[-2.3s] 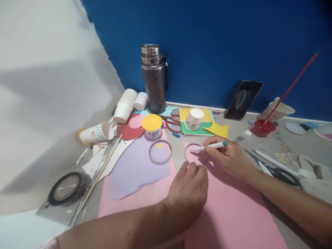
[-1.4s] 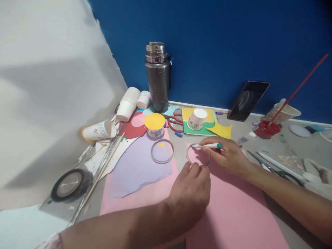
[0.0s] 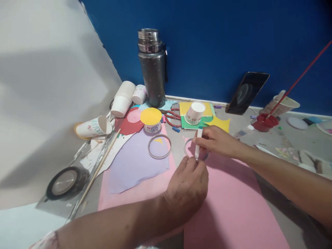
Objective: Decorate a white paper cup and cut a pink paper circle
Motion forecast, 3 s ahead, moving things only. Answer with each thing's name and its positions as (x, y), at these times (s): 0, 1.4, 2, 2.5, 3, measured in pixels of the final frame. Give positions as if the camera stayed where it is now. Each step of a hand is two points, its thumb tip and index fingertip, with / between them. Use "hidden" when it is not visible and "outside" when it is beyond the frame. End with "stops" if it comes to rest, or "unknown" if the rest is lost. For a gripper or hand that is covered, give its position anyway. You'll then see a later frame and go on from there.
pink paper sheet: (228, 201) (228, 201) (228, 201) (227, 204) (207, 199)
silver metal bangle: (196, 149) (236, 184) (264, 189) (285, 185) (285, 185)
white marker with green end: (198, 142) (285, 161) (304, 189) (266, 189) (293, 167)
left hand: (201, 176)/(200, 177) (223, 195)/(219, 199) (214, 195)/(211, 194) (189, 186)/(188, 189) (190, 186)/(173, 162)
right hand: (191, 139)/(202, 150) (268, 160)/(255, 154) (287, 186)/(274, 180) (276, 211)/(261, 200) (282, 189)/(275, 177)

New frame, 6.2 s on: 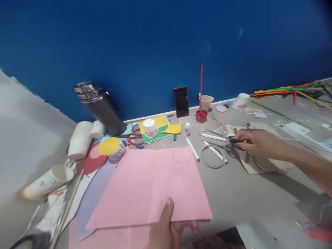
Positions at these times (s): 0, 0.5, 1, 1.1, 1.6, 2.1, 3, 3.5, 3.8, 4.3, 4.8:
pink paper sheet: (155, 185) (152, 186) (149, 187) (159, 194) (149, 191) (147, 187) (145, 194) stops
black-handled scissors: (228, 140) (201, 145) (196, 157) (196, 159) (193, 148) (190, 164) stops
right hand: (235, 144)/(235, 144) (194, 158)/(193, 156) (185, 167)/(189, 160) (185, 169)/(188, 161) (191, 152)/(193, 165) (191, 165)/(196, 183) (187, 170)/(193, 184) (186, 170)/(195, 184) (186, 170)/(197, 185) (186, 171)/(199, 184) (187, 171)/(199, 181)

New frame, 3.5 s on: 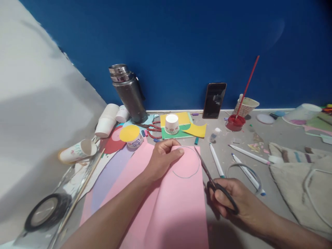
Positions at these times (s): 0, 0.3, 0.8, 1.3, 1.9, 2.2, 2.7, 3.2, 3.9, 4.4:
pink paper sheet: (158, 202) (159, 201) (158, 200) (157, 200) (157, 200) (158, 200) (158, 202) (158, 204) (158, 207) (157, 210)
black-handled scissors: (212, 182) (212, 182) (212, 181) (213, 180) (216, 179) (216, 178) (219, 179) (220, 180) (222, 180) (224, 180)
left hand: (188, 150)/(178, 154) (187, 149)/(177, 154) (187, 151)/(177, 154) (186, 151)/(177, 155) (187, 152)/(177, 155) (187, 152)/(178, 156) (192, 156)/(187, 158) (193, 157)/(191, 160) (195, 161)/(193, 162) (198, 164)/(194, 167)
right hand: (212, 190)/(216, 207) (212, 191)/(219, 209) (212, 191)/(222, 209) (212, 190)/(221, 205) (214, 188)/(228, 201) (215, 189)/(229, 201) (218, 189)/(230, 202) (221, 190)/(233, 203) (220, 194)/(238, 202) (223, 198)/(236, 202)

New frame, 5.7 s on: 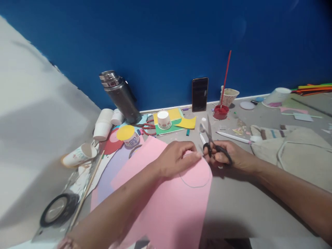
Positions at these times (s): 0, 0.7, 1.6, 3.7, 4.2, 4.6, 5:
pink paper sheet: (158, 197) (151, 167) (158, 177) hidden (149, 165) stops
black-handled scissors: (211, 142) (209, 147) (207, 159) (199, 169) stops
left hand: (205, 152)/(195, 160) (201, 179)/(198, 161) unknown
right hand: (210, 159)/(205, 156) (200, 164)/(204, 155) (194, 178)/(198, 163) (199, 177)/(203, 193) (198, 178)/(203, 193) (199, 176)/(204, 194) (202, 178)/(205, 195)

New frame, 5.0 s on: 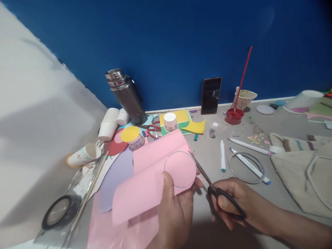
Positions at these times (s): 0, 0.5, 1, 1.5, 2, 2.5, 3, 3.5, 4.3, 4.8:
black-handled scissors: (211, 185) (211, 186) (212, 189) (212, 191) (212, 193) (212, 194) (213, 196) stops
left hand: (166, 166)/(190, 171) (166, 168)/(188, 169) (163, 169)/(186, 166) (162, 172)/(186, 171) (169, 178)/(192, 179) (167, 178)/(190, 180) (167, 182)/(191, 184) (167, 182)/(185, 189) (167, 185)/(187, 205) (168, 189)/(187, 211)
right hand: (216, 198)/(217, 214) (214, 201)/(220, 219) (216, 203)/(224, 220) (216, 212)/(228, 219) (220, 213)/(227, 220) (218, 214)/(228, 222) (215, 220)/(226, 224) (214, 221)/(229, 226) (218, 224)/(229, 229) (216, 224)/(232, 227)

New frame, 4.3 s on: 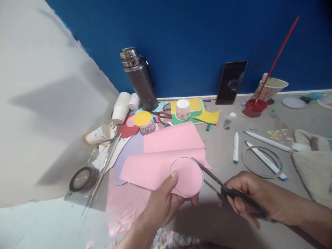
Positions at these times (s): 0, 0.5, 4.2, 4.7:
pink paper sheet: (167, 156) (167, 157) hidden (179, 164)
black-handled scissors: (223, 185) (223, 185) (223, 196) (223, 197)
right hand: (229, 207)/(237, 214) (226, 207)/(239, 213) (229, 223)/(245, 229) (227, 223)/(247, 227)

